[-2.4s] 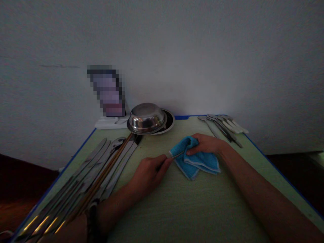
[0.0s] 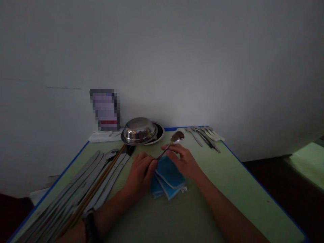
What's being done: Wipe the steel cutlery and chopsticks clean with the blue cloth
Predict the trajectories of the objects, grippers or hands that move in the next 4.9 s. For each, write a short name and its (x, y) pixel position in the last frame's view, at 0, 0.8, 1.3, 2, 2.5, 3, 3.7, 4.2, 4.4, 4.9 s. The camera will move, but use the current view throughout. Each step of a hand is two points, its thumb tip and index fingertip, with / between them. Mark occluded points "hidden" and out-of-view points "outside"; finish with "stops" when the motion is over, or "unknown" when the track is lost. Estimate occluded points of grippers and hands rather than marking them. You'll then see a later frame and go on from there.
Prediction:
steel spoon: (166, 149) (198, 132) hidden hidden hidden hidden hidden hidden hidden hidden
steel spoon: (194, 136) (194, 136) (191, 134) (167, 157) (168, 160) (168, 158) (191, 136) (193, 135) stops
left hand: (154, 161)/(154, 170) (163, 169)/(168, 161) (163, 169)/(167, 161) (160, 164)/(154, 145) (161, 166)/(158, 150) (160, 161)/(156, 147) (161, 164)/(163, 154) stops
right hand: (168, 151)/(161, 148) (198, 131)/(197, 133) (194, 135)/(192, 135) (171, 160)/(169, 158) (171, 165)/(167, 163) (175, 162)/(171, 159) (194, 137)/(192, 137) (195, 136)/(195, 135) stops

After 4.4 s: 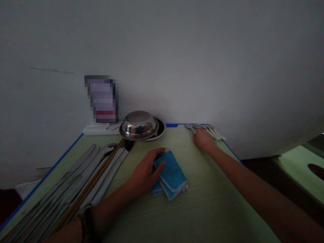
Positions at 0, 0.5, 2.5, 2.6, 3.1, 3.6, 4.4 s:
blue cloth: (171, 175) (171, 175) (156, 171) (156, 171) (157, 167) (172, 154) (165, 156)
long steel spoon: (94, 167) (94, 167) hidden (92, 165) (117, 170) (150, 168) hidden
right hand: (196, 134)/(197, 133) (199, 133)/(198, 133) (163, 155)/(163, 151) (163, 155)/(163, 151) (167, 152)/(167, 147) (180, 153)/(179, 153) (181, 160)/(166, 157)

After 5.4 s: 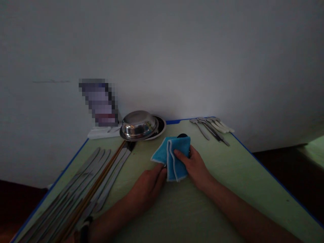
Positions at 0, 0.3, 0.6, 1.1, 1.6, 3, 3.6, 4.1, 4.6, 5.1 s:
blue cloth: (173, 157) (180, 148) (181, 146) (180, 146) (191, 140) (173, 157) (188, 143) (188, 144) (187, 145) (183, 148)
long steel spoon: (166, 165) (173, 162) (172, 162) (172, 163) (184, 160) (172, 161) (177, 154) (180, 160) (180, 159) (174, 157)
left hand: (167, 171)/(167, 179) (168, 174)/(166, 184) (167, 172)/(165, 183) (168, 173)/(166, 185) (169, 181)/(172, 187) (167, 182)/(162, 191) (160, 169)/(160, 172) (169, 179)/(173, 166) (169, 178)/(171, 166) (163, 169)/(166, 160)
right hand: (176, 150)/(177, 145) (185, 143)/(184, 140) (186, 145)/(183, 139) (186, 144)/(184, 138) (195, 135)/(195, 132) (181, 148)/(178, 148) (192, 138)/(192, 135) (192, 139)/(191, 137) (191, 139)/(190, 136) (187, 141)/(185, 140)

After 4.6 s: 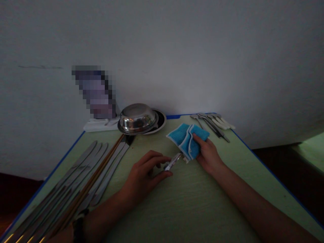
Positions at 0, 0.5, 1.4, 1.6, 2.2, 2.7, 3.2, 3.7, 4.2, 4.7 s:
blue cloth: (188, 140) (184, 143) (184, 144) (184, 144) (182, 154) (182, 157) (184, 154) (185, 157) stops
long steel spoon: (181, 155) (174, 152) (176, 152) (176, 152) (174, 150) (174, 152) (174, 155) stops
left hand: (169, 173)/(171, 161) (163, 164)/(166, 154) (165, 169)/(162, 163) (165, 169)/(163, 163) (148, 157)/(149, 154) (148, 156)/(149, 154) (161, 159)/(163, 160) (164, 162)/(165, 165) stops
right hand: (192, 134)/(191, 132) (188, 136)/(186, 135) (188, 137)/(186, 135) (188, 137)/(186, 135) (187, 146)/(182, 144) (186, 152)/(182, 149) (191, 151)/(182, 148) (185, 156)/(182, 149) stops

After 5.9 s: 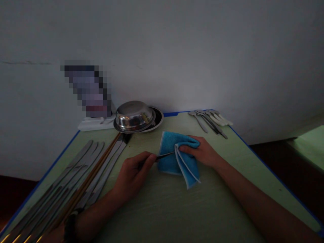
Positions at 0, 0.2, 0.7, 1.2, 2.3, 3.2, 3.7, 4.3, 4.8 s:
blue cloth: (179, 156) (179, 158) (181, 162) (184, 168) (183, 163) (185, 168) stops
long steel spoon: (170, 154) (170, 155) (171, 157) (172, 160) (169, 154) stops
right hand: (180, 149)/(182, 149) (182, 152)/(183, 153) (184, 155)/(178, 155) (179, 166)/(176, 156) (181, 144)/(174, 142) (178, 159)/(173, 148) (181, 145)/(174, 147) (180, 150)/(175, 146) (178, 160)/(175, 150)

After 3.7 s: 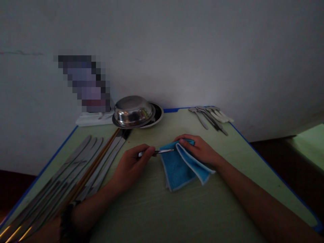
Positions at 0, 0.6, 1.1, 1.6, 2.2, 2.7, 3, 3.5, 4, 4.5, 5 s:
blue cloth: (184, 165) (185, 164) (184, 165) (184, 166) (183, 160) (183, 160) (183, 160) (183, 160) (181, 146) (180, 148) (178, 149)
left hand: (155, 149)/(156, 156) (156, 149)/(157, 157) (156, 150)/(157, 158) (156, 149)/(156, 157) (157, 151)/(158, 159) (163, 158)/(155, 166) (163, 156)/(155, 167) (163, 157)/(155, 166) (162, 156)/(156, 168) (164, 164)/(161, 170) (165, 166)/(160, 170)
right hand: (180, 141)/(173, 143) (180, 146)/(174, 142) (177, 156)/(174, 146) (180, 143)/(174, 145) (180, 141)/(175, 140) (180, 141)/(176, 139) (180, 141)/(177, 139) (180, 141)/(176, 139) (180, 135)/(183, 127) (180, 143)/(178, 130) (180, 138)/(179, 139)

